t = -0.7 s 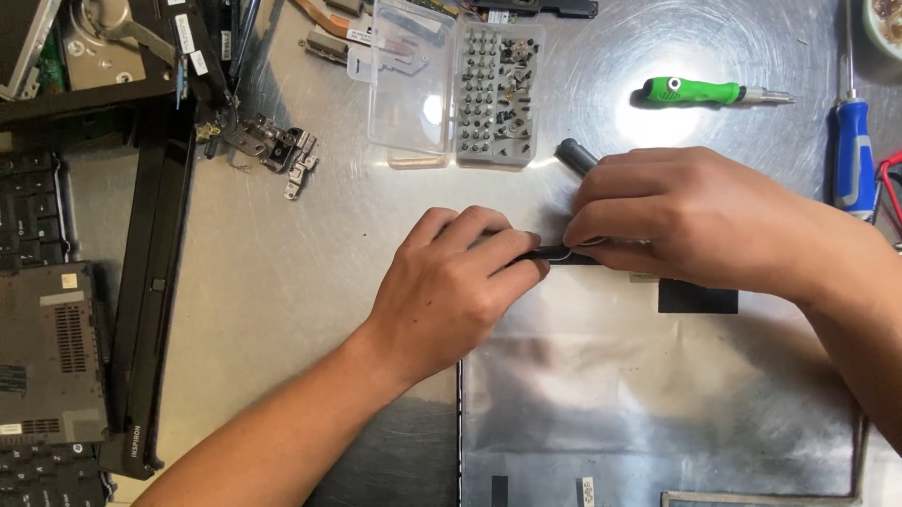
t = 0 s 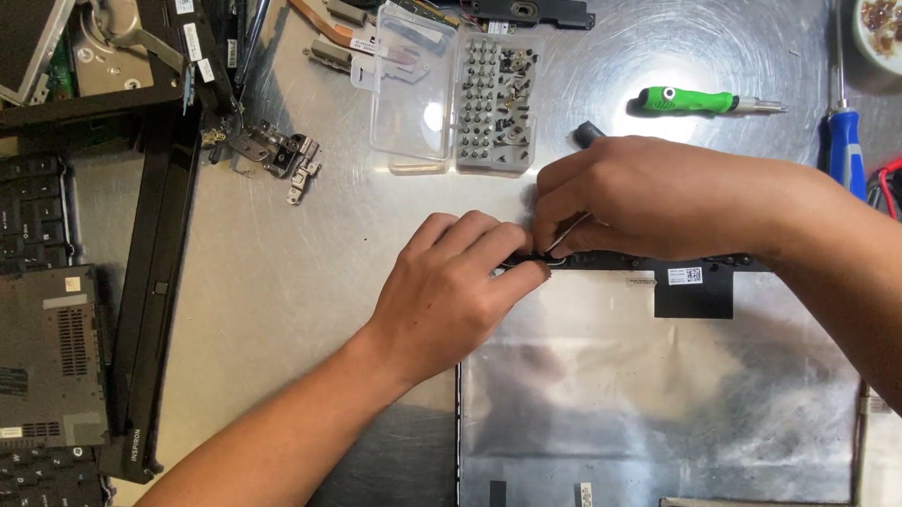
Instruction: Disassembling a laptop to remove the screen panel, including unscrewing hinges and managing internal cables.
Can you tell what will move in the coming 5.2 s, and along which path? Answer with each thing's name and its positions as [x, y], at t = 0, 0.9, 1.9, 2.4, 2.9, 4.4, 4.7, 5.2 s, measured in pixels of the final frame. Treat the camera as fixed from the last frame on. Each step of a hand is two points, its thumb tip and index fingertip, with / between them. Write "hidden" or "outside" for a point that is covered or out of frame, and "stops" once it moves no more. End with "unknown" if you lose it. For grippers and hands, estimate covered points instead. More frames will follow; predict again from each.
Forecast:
black and white antenna wires: [567, 234] [568, 206] [637, 185] [647, 187] [647, 187] [652, 190] [644, 193] [637, 194]
foil-lined laptop screen back cover: [662, 401] [675, 398] [696, 381] [699, 379] [699, 383] [701, 387] [698, 388] [690, 395]
left hand: [514, 254]/[525, 271] [523, 250]/[539, 249] [531, 249]/[568, 254] [549, 252]/[570, 247] [557, 261]/[578, 260] [533, 260]/[574, 251] [531, 259]/[572, 252] [541, 258]/[570, 250]
right hand: [554, 255]/[547, 260] [580, 259]/[594, 215] [592, 272]/[590, 255] [593, 274]/[596, 259] [593, 269]/[593, 246] [598, 278]/[593, 253] [598, 277]/[597, 259] [582, 281]/[592, 258]

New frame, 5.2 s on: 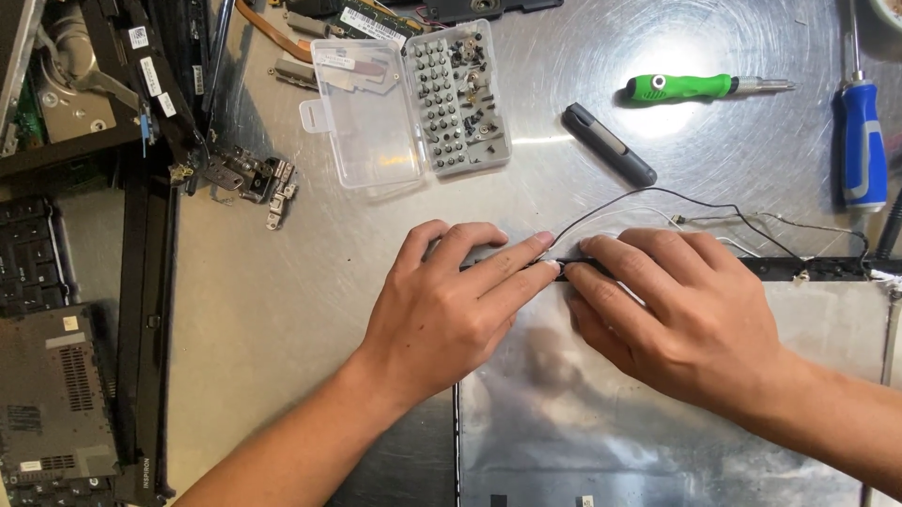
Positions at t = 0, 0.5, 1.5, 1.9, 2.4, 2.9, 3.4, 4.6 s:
black and white antenna wires: [620, 199] [619, 202] [631, 201] [627, 200] [648, 192] [656, 191] [633, 215] [544, 216]
foil-lined laptop screen back cover: [684, 415] [681, 411] [683, 414] [682, 416] [707, 414] [725, 421] [697, 443] [570, 321]
left hand: [522, 272]/[552, 262] [513, 276]/[552, 263] [516, 282]/[552, 264] [516, 283]/[552, 264] [524, 285]/[549, 267] [538, 288]/[558, 266] [521, 305]/[535, 283] [432, 267]/[460, 266]
right hand: [567, 293]/[577, 268] [600, 292]/[641, 289] [579, 327]/[630, 353] [556, 323]/[613, 351] outside outside [770, 254]/[815, 243] [652, 193]/[650, 163]

